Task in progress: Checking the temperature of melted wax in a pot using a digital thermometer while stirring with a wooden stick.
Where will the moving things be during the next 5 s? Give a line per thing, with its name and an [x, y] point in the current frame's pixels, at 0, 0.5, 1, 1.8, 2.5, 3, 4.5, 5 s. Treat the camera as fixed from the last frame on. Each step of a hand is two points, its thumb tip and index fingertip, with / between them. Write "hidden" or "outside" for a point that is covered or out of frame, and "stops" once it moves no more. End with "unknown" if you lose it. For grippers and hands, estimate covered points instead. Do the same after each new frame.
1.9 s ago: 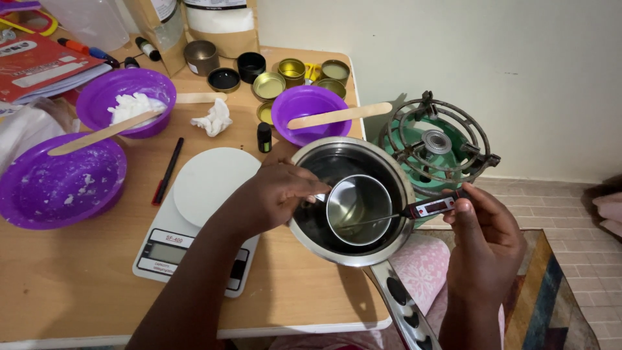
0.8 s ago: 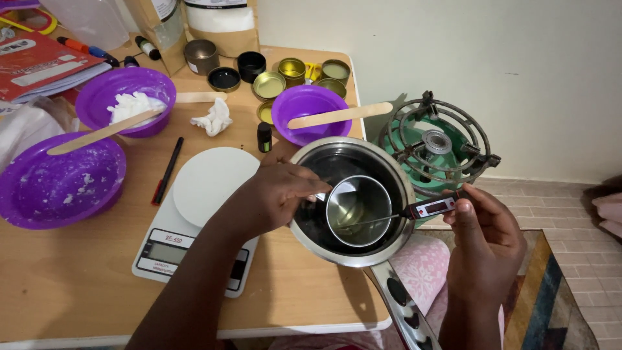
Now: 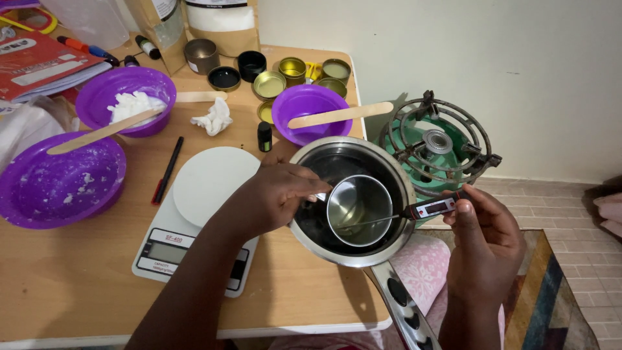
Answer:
left hand: [291, 197]/[330, 188] [295, 194]/[328, 185] [294, 191]/[331, 187] [292, 191]/[331, 187] [296, 193]/[332, 186] [295, 194]/[330, 186] [295, 194]/[330, 185] [316, 196]/[330, 186]

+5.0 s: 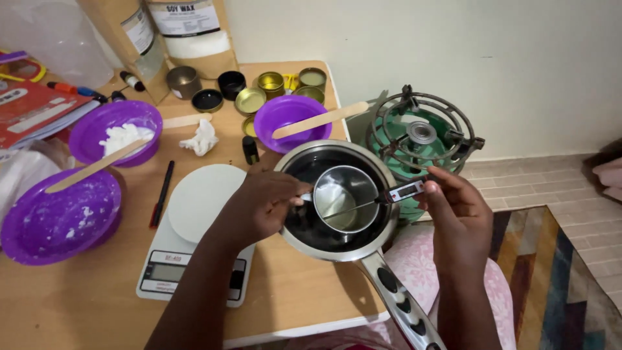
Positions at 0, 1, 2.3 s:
digital probe thermometer: [404, 191] [438, 189] [452, 185]
right hand: [430, 185]/[434, 168] [469, 187]/[474, 172] [486, 182]/[483, 172]

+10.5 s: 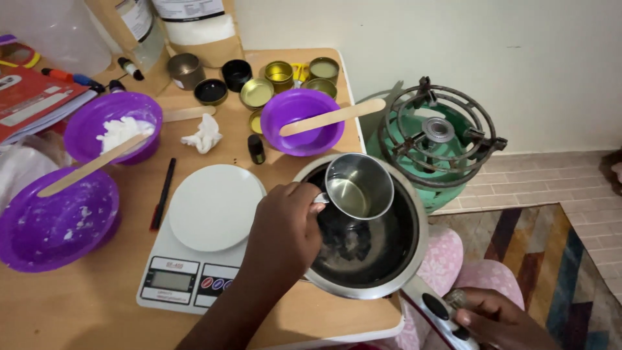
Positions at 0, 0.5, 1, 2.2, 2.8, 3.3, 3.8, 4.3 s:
small steel cup with handle: [359, 186] [358, 184] [354, 177] [357, 188] [366, 201] [366, 199] [368, 199] [371, 204]
steel saucepan with long handle: [358, 227] [357, 232] [350, 217] stops
translucent lighter with blue tip: [455, 298] [438, 314] [428, 289] hidden hidden hidden [447, 212] [451, 219]
left hand: [306, 211]/[304, 220] [310, 204]/[316, 199] [311, 199]/[310, 205] [313, 208]/[311, 211] [317, 213]/[319, 211] stops
right hand: [454, 309]/[438, 313] [458, 349]/[414, 328] [414, 297]/[417, 309] [429, 170]/[429, 180] [427, 170]/[431, 176] [426, 170]/[427, 181] [455, 206]/[452, 202] [455, 230]/[454, 222]

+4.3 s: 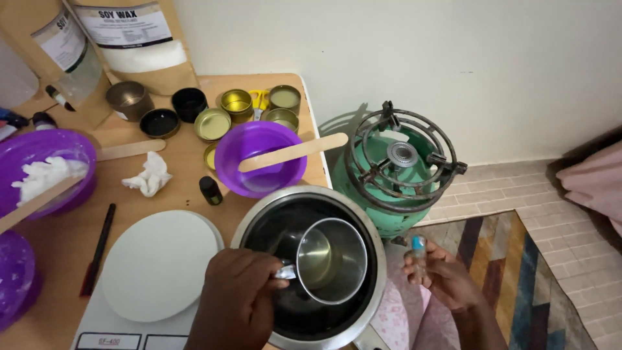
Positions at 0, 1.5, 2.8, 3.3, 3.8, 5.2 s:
small steel cup with handle: [331, 261] [336, 264] [329, 255] [330, 245] [405, 226] [443, 100]
steel saucepan with long handle: [308, 268] [308, 268] [306, 266] [310, 266] [383, 241] [452, 119]
translucent lighter with blue tip: [418, 252] [421, 230] hidden hidden hidden hidden
left hand: [274, 278]/[279, 277] [279, 286]/[287, 278] [275, 273]/[278, 271] [272, 268]/[276, 270] [338, 225]/[326, 243] [404, 107]/[406, 113]
right hand: [422, 263]/[420, 254] [428, 237]/[411, 233] [430, 345]/[381, 342] outside/[360, 333] outside/[433, 336] [461, 187]/[466, 191]

